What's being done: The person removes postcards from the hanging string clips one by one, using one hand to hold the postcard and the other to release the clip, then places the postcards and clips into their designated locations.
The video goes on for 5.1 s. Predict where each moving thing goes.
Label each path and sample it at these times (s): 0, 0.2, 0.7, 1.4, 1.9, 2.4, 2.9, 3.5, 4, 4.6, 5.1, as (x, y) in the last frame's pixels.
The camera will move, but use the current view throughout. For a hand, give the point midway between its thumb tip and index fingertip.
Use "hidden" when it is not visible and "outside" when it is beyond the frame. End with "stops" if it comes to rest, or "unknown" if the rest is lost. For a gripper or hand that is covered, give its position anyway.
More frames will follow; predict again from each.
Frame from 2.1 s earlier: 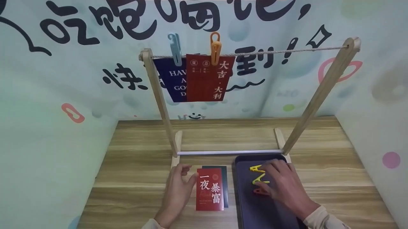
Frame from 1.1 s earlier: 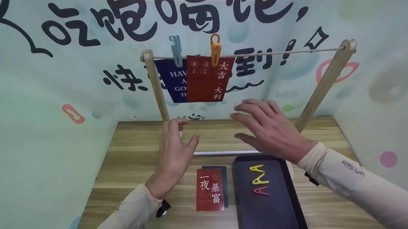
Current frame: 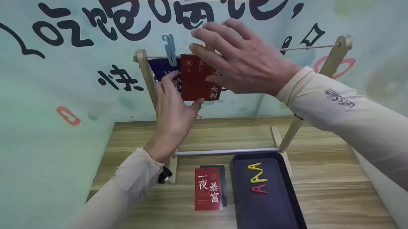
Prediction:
red postcard with 大吉·大利 text: (201, 78) (201, 76) (202, 78) (204, 88) (204, 90) (206, 90) (208, 109) (208, 135) (207, 155) (207, 182) (207, 189)
orange clothespin: (210, 48) (210, 48) (209, 55) (212, 57) (212, 61) (220, 67) (228, 82) (244, 108) (247, 130) (249, 158) (252, 169)
left hand: (189, 82) (188, 82) (191, 84) (187, 89) (189, 93) (191, 94) (193, 110) (193, 134) (194, 153) (195, 177) (194, 185)
right hand: (200, 57) (195, 38) (202, 42) (206, 48) (210, 46) (225, 59) (234, 80) (250, 102) (252, 124) (254, 151) (255, 163)

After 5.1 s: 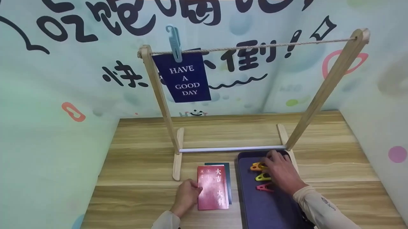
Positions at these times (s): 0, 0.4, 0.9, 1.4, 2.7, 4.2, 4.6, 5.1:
left hand: (199, 183) (201, 183) (201, 183) (201, 183) (188, 130) (181, 85) (179, 90) (174, 97)
right hand: (261, 161) (263, 162) (262, 163) (263, 163) (247, 138) (178, 52) (170, 32) (167, 31)

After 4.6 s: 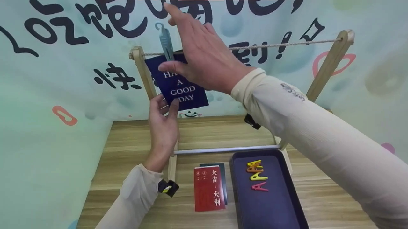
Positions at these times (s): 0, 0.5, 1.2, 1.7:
navy HAVE A GOOD DAY postcard: (178, 82) (177, 85) (178, 89) (182, 91)
light blue clothespin: (166, 43) (167, 46) (172, 50) (169, 41)
left hand: (172, 92) (167, 99) (170, 100) (171, 104)
right hand: (162, 34) (158, 33) (165, 44) (161, 34)

